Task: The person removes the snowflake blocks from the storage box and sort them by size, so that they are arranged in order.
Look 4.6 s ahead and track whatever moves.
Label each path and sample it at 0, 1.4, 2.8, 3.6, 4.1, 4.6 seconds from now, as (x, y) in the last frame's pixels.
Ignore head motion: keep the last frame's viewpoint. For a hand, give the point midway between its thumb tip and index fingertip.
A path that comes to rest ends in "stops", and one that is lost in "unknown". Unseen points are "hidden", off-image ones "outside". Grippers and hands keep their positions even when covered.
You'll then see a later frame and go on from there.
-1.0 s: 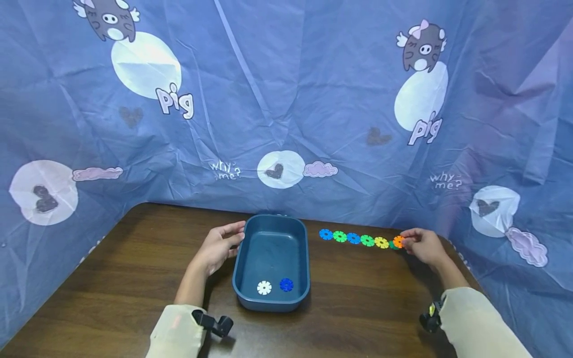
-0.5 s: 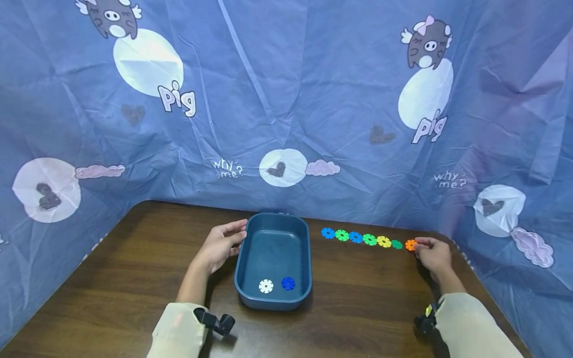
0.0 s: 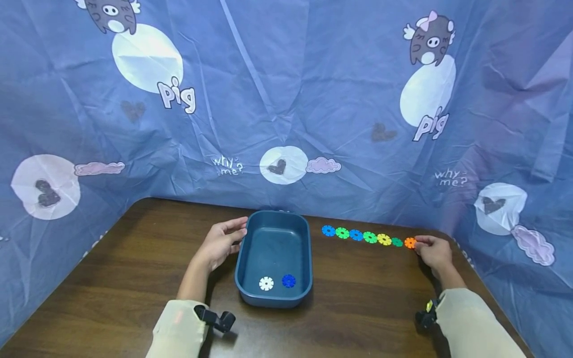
right hand: (407, 240) (408, 236) (327, 229) (283, 251) (264, 268) (260, 275)

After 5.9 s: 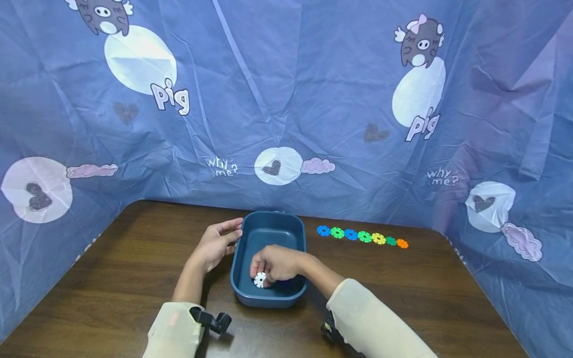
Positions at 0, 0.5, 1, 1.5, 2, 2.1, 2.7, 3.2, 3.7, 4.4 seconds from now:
white snowflake block: (261, 279) (264, 268) (289, 247) (324, 235) (358, 230) (363, 230) (396, 234) (415, 244) stops
right hand: (257, 276) (262, 261) (284, 242) (319, 230) (352, 225) (357, 226) (390, 231) (410, 241) stops

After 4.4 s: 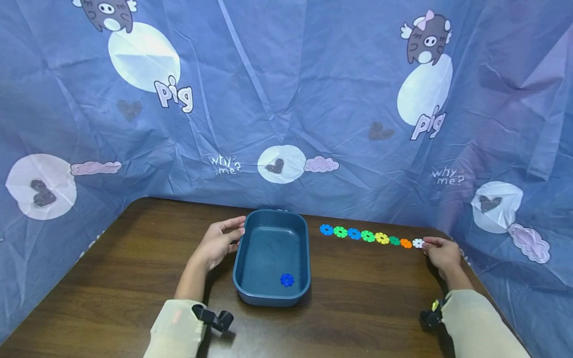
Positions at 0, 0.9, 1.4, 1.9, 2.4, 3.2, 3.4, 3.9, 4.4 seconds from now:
right hand: (415, 240) (414, 240) (415, 240) (399, 233) (372, 228) (326, 229) (313, 231) (288, 241) (276, 262)

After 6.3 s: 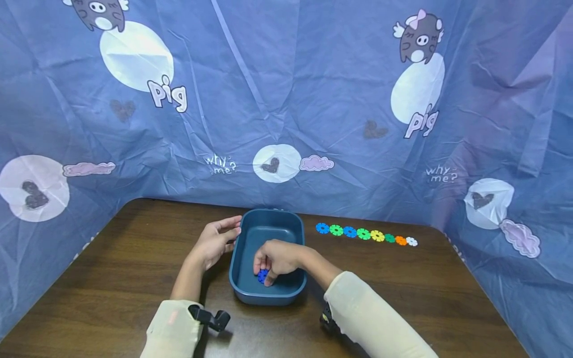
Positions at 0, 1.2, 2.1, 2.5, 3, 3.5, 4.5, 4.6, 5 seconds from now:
dark blue snowflake block: (264, 276) (272, 256) (324, 230) (351, 232) (388, 236) (413, 237) (425, 243) stops
right hand: (259, 275) (268, 249) (320, 223) (346, 225) (380, 231) (409, 233) (422, 241) stops

